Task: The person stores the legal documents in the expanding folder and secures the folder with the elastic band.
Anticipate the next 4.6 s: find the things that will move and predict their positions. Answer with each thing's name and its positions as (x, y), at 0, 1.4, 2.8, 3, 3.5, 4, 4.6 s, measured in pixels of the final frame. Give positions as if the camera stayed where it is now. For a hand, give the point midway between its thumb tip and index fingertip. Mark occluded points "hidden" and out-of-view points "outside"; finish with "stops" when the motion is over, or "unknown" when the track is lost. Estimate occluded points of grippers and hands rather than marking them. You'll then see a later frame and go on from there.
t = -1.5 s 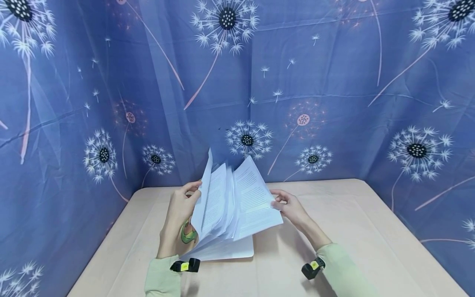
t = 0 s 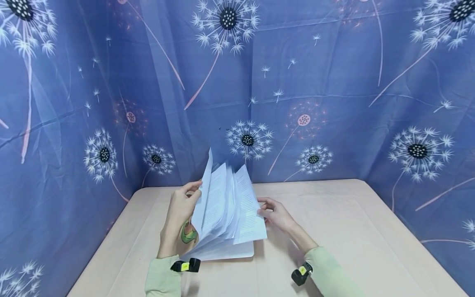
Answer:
left hand: (202, 186) (203, 186) (204, 186) (205, 187) (209, 188) (213, 189) (220, 194)
right hand: (260, 205) (248, 213) (245, 214) (249, 214) (256, 213) (261, 213) (263, 211)

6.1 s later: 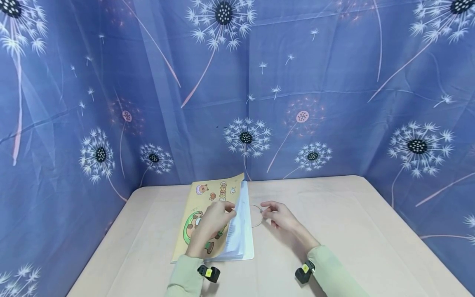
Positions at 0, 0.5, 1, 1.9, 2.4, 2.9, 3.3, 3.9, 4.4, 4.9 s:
thin elastic band loop: (261, 211) (262, 212) (262, 212) (263, 213) (264, 214) (264, 214) (265, 215) (260, 215) (253, 213) (247, 213)
left hand: (237, 209) (243, 215) (247, 224) (242, 235) (237, 231) stops
right hand: (265, 209) (264, 210) (264, 210) (265, 211) (268, 211) (268, 213) (268, 215) (261, 214) (253, 211) (248, 213)

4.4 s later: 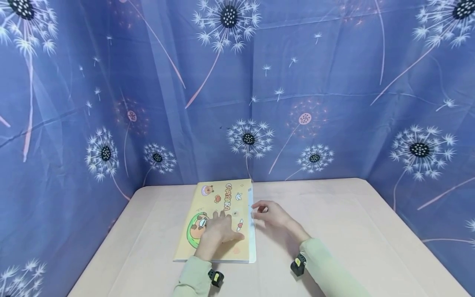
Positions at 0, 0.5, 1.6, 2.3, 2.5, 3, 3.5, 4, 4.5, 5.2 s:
thin elastic band loop: (255, 214) (249, 214) (242, 215) (239, 215) (237, 214) stops
right hand: (255, 212) (250, 213) (244, 215) (241, 217) (239, 216) stops

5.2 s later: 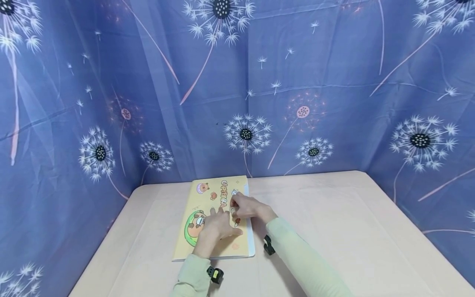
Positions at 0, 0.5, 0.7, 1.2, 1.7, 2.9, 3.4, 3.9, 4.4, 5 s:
right hand: (236, 212) (235, 212) (234, 212) (232, 213) (232, 212) (243, 211) (247, 210) stops

